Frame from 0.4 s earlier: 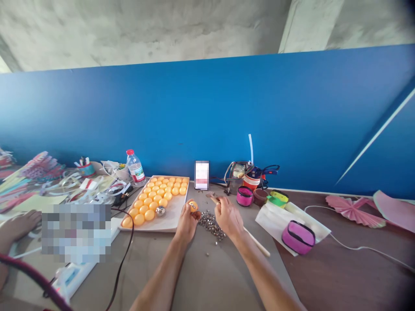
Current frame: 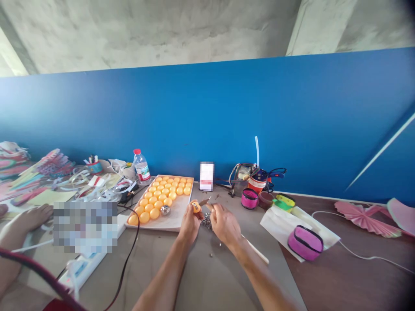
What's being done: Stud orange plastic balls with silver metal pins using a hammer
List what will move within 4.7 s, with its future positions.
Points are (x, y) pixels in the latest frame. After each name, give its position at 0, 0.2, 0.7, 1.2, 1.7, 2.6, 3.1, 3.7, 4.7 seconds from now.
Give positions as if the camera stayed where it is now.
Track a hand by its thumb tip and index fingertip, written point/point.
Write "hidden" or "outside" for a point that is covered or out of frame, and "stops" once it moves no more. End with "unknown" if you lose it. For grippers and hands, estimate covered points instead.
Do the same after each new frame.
orange plastic ball: (196, 207) (197, 208) (199, 207) (200, 206) (201, 207) (204, 206) (206, 207) stops
wooden-handled hammer: (235, 231) (234, 231) (256, 230) (259, 230) stops
left hand: (193, 203)/(196, 201) (194, 204)/(199, 202) (198, 205)/(199, 200) (198, 206)/(199, 200) (199, 206)/(200, 200) (203, 209)/(203, 199) (206, 210)/(205, 200) (209, 212)/(206, 202) (209, 212)/(207, 202)
right hand: (215, 212)/(211, 211) (213, 213)/(210, 212) (232, 206)/(232, 206) (236, 210)/(236, 209) (230, 219)/(228, 220) (218, 208)/(220, 207) (220, 207)/(221, 208) (216, 210)/(216, 211) (214, 211)/(216, 212)

